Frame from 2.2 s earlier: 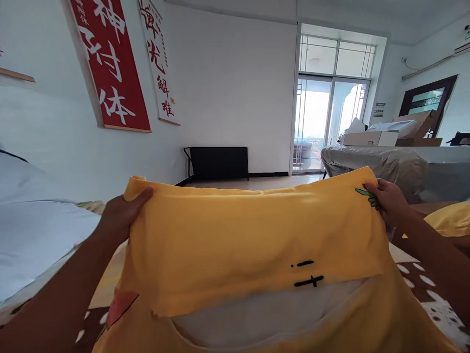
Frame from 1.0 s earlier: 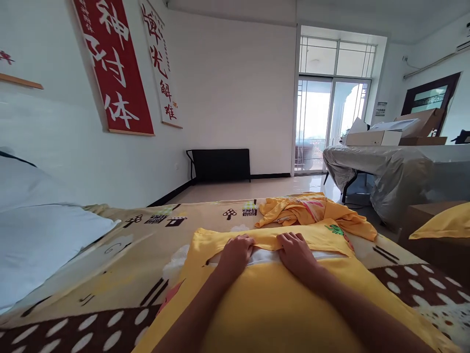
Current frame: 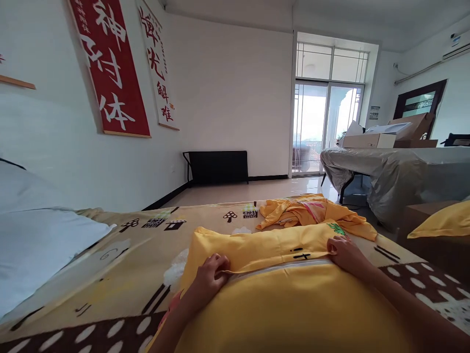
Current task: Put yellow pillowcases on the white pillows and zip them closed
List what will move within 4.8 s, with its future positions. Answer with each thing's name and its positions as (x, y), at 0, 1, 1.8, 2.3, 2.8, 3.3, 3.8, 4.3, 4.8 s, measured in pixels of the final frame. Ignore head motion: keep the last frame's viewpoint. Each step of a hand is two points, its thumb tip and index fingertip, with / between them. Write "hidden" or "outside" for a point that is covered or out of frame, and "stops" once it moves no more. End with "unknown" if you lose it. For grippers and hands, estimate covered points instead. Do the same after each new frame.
pillow in yellow zippered pillowcase: (278, 297) (276, 304) (265, 301) stops
left hand: (226, 273)/(227, 276) (215, 270)/(212, 275) (212, 270)/(207, 280) (213, 269)/(205, 280) (209, 261)/(203, 272) (209, 263)/(205, 273) (208, 262)/(204, 273) (202, 270)/(205, 272) (195, 273)/(192, 279)
right hand: (335, 254)/(330, 254) (305, 250)/(301, 248) (213, 279)/(209, 277) (214, 290)/(210, 298) (202, 275)/(199, 279) (209, 273)/(205, 278) (209, 275)/(212, 279) (207, 267)/(207, 275) (214, 271)/(215, 277)

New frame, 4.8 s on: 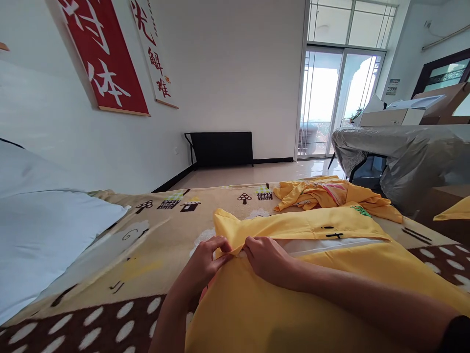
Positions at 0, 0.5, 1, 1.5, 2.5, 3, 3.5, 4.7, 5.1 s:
pillow in yellow zippered pillowcase: (308, 282) (308, 283) (308, 283) (308, 283) (307, 288) (306, 285) (305, 281) (342, 260) (348, 260)
left hand: (231, 253)/(228, 259) (228, 258)/(231, 260) (254, 245)/(259, 251) (252, 242)/(256, 247) (255, 244)/(259, 249) (255, 242)/(259, 249) (256, 242)/(258, 248) (274, 239)/(268, 255) (354, 220)/(356, 220)
right hand: (249, 250)/(249, 256) (266, 248)/(268, 257) (265, 247)/(263, 256) (267, 247)/(266, 256) (298, 241)/(295, 248) (306, 238)/(304, 244) (317, 235)/(319, 242) (355, 225)/(356, 233) (362, 227)/(363, 238)

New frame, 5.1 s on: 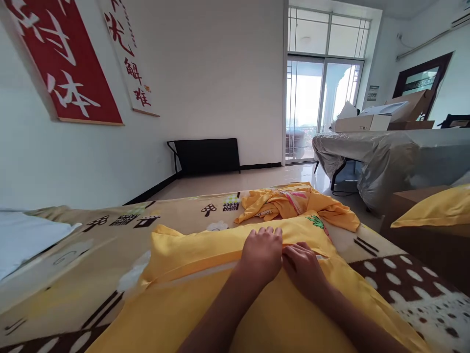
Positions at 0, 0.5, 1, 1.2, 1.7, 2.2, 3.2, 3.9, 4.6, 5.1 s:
pillow in yellow zippered pillowcase: (253, 297) (246, 281) (240, 284) (239, 281) stops
left hand: (270, 247)/(278, 245) (276, 250)/(280, 253) (279, 245)/(280, 254) (280, 248)/(287, 246) (289, 255)/(292, 256) (286, 256)/(291, 261) stops
right hand: (283, 254)/(283, 265) (284, 253)/(284, 262) (299, 247)/(302, 257) (300, 249)/(302, 258) (300, 250)/(299, 258) (310, 247)/(310, 253) (320, 249)/(323, 253) (332, 248)/(333, 253) (335, 251)/(337, 256) (328, 252)/(331, 255)

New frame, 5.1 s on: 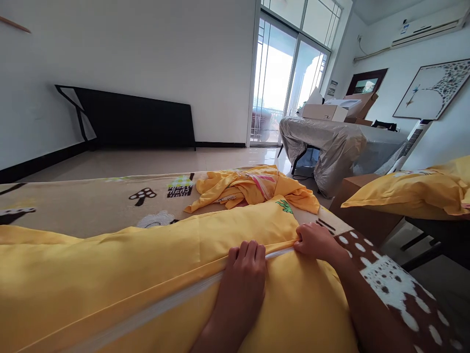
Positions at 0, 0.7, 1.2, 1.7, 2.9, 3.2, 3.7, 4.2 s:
pillow in yellow zippered pillowcase: (184, 306) (184, 305) (183, 306) (183, 306) (182, 306) (183, 310) (209, 322) (213, 339)
left hand: (257, 258)/(264, 261) (256, 259)/(263, 262) (256, 259)/(263, 262) (257, 259)/(263, 262) (256, 260)/(262, 262) (259, 257)/(264, 256) (243, 269)/(231, 279) outside
right hand: (299, 243)/(302, 245) (299, 241)/(299, 246) (301, 242)/(299, 244) (299, 242)/(299, 247) (304, 244)/(301, 247) (302, 240)/(299, 242) (284, 256)/(289, 259) (296, 246)/(292, 250)

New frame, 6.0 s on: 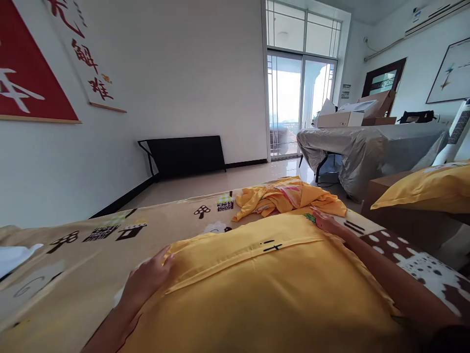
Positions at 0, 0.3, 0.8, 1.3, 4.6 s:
pillow in yellow zippered pillowcase: (261, 292) (265, 308) (262, 310) (258, 310) (259, 283)
left hand: (175, 253)/(174, 247) (250, 240)/(251, 230) (219, 271)/(222, 251) (165, 311)/(169, 288) (231, 237)/(234, 240)
right hand: (309, 212)/(305, 207) (263, 239)/(254, 226) (293, 249)/(281, 234) (329, 252)/(321, 238) (253, 230)/(250, 230)

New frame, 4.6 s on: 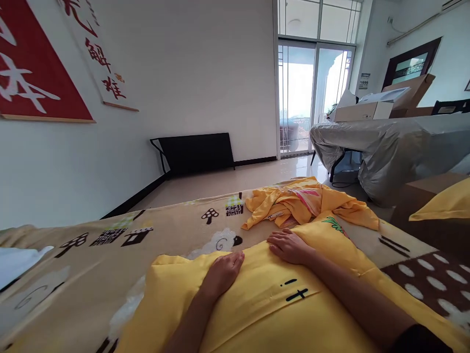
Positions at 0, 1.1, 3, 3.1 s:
pillow in yellow zippered pillowcase: (279, 319) (275, 339) (283, 351) outside
left hand: (243, 254)/(246, 255) (167, 281)/(172, 266) (165, 290)/(177, 273) (213, 275)/(219, 254)
right hand: (270, 247)/(265, 245) (328, 226)/(326, 221) (332, 232)/(330, 223) (311, 253)/(302, 233)

